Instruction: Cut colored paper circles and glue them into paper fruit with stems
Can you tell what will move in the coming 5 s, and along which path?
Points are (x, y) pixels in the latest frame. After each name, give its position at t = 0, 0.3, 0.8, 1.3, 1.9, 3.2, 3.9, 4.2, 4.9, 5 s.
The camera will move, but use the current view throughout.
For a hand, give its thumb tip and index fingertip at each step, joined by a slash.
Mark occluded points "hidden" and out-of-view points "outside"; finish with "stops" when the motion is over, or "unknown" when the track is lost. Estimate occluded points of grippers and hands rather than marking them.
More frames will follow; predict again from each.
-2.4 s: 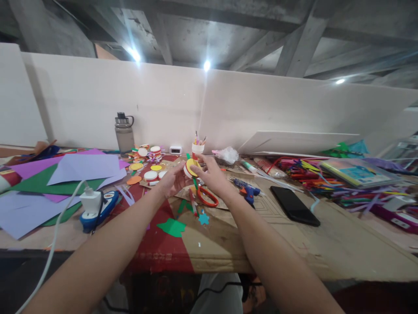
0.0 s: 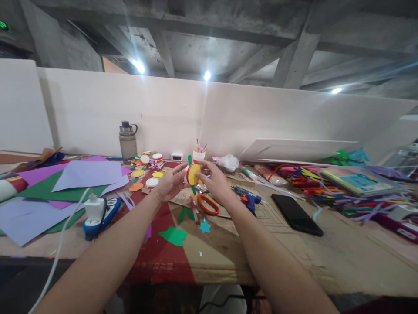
purple-faced round craft with green stem: (189, 174) (190, 174) (189, 172) (176, 170) (179, 166) (177, 168) (178, 172) stops
yellow paper disc: (194, 174) (194, 175) (194, 173) (192, 183) (179, 196) stops
blue hot glue gun: (250, 197) (250, 197) (250, 197) (250, 197) (250, 197) (248, 193) (198, 163) (205, 173) stops
left hand: (187, 170)/(192, 165) (188, 170)/(193, 165) (188, 170)/(191, 163) (173, 162)/(174, 165) (174, 161)/(177, 161) (171, 159)/(178, 161) (172, 164)/(180, 164) (173, 165)/(179, 166) (176, 164)/(180, 163) (177, 164)/(181, 164)
right hand: (197, 174)/(197, 162) (196, 172)/(198, 161) (190, 179)/(194, 161) (186, 186)/(191, 177) (178, 191)/(184, 185) (247, 194)/(250, 195) (201, 177)/(200, 170) (201, 182)/(199, 174) stops

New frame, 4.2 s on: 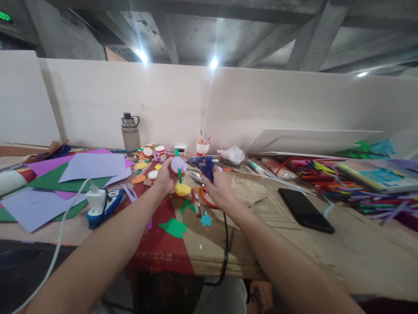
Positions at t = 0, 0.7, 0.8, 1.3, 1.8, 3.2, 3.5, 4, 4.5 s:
purple-faced round craft with green stem: (178, 165) (180, 164) (181, 164) (184, 167) (187, 168) (181, 163) stops
left hand: (174, 157)/(180, 158) (176, 157)/(181, 156) (177, 157)/(182, 156) (181, 159)/(184, 159) (183, 160)/(186, 162) (176, 154)/(185, 155) (179, 156)/(186, 157) (179, 156)/(187, 159) (176, 154)/(183, 156)

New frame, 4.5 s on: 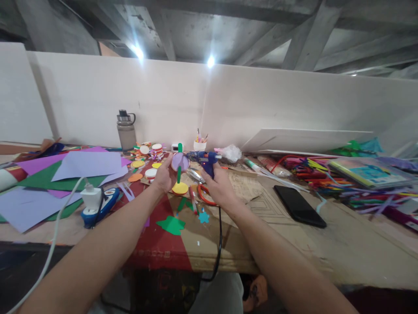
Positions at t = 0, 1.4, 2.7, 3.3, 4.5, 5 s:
purple-faced round craft with green stem: (180, 162) (175, 158) (176, 160) (181, 164) (171, 160) (171, 160)
blue hot glue gun: (207, 160) (204, 162) (207, 161) (210, 161) (229, 164) (244, 177)
left hand: (173, 152)/(180, 153) (164, 148)/(172, 146) (168, 150)/(175, 148) (175, 153)/(182, 155) (162, 151)/(172, 152) (162, 149)/(172, 152)
right hand: (202, 170)/(199, 164) (200, 173)/(199, 168) (202, 172)/(201, 165) (205, 170)/(203, 163) (224, 169)/(224, 173) unknown

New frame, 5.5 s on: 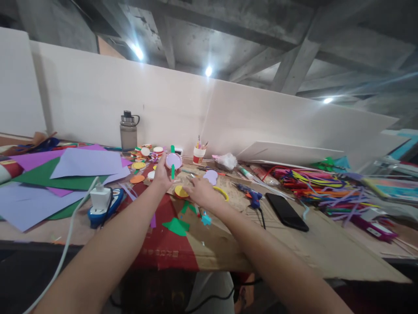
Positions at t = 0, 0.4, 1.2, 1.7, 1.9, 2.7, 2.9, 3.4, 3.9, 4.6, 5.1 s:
purple-faced round craft with green stem: (173, 161) (175, 159) (192, 162) (193, 163) (193, 163) (192, 164) (189, 163) (194, 166) stops
yellow paper disc: (181, 191) (184, 187) (198, 164) (197, 165) (197, 165) (193, 162) (189, 160) (195, 164) (195, 165) (195, 164) (198, 168)
left hand: (165, 151)/(176, 154) (169, 149)/(176, 152) (194, 168)/(196, 151) (194, 169)/(197, 153) (195, 169)/(197, 153) (188, 157)/(195, 156) (183, 152)/(193, 154) (189, 158)/(197, 158) (189, 159)/(197, 161) (190, 157)/(197, 160) (193, 168)/(198, 157)
right hand: (184, 186)/(190, 185) (180, 190)/(185, 183) (197, 172)/(203, 154) unknown

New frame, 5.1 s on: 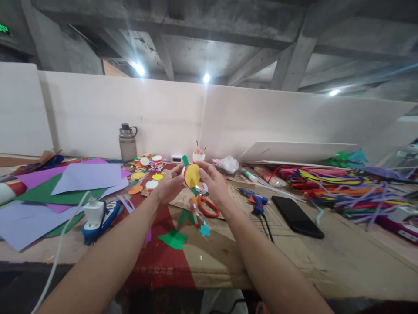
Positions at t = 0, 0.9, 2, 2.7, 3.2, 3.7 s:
purple-faced round craft with green stem: (188, 175) (192, 173) (191, 182) (189, 184) (184, 181) (176, 178)
yellow paper disc: (193, 175) (194, 176) (191, 180) (190, 182) (185, 179) (177, 177)
left hand: (185, 176)/(191, 164) (192, 180)/(197, 170) (195, 179)/(195, 179) (194, 184)/(194, 183) (188, 175)/(188, 175) (178, 173)/(180, 169)
right hand: (199, 169)/(195, 164) (196, 173)/(192, 164) (196, 177)/(194, 182) (195, 180)/(194, 185) (196, 176)/(195, 179) (196, 205)/(191, 207)

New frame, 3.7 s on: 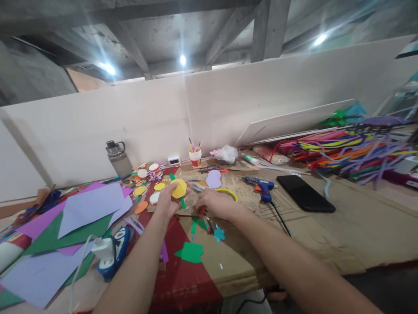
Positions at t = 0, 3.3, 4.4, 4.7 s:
purple-faced round craft with green stem: (178, 189) (187, 194) stops
yellow paper disc: (178, 188) (187, 193) stops
red and white pen: (207, 222) (223, 177) (204, 188) (204, 188)
left hand: (179, 184)/(179, 179) (190, 185)/(189, 183) (194, 186)/(191, 178) (193, 186)/(191, 178)
right hand: (204, 210)/(200, 214) (200, 163)/(184, 167) (191, 182)/(190, 182) (191, 182)/(190, 182)

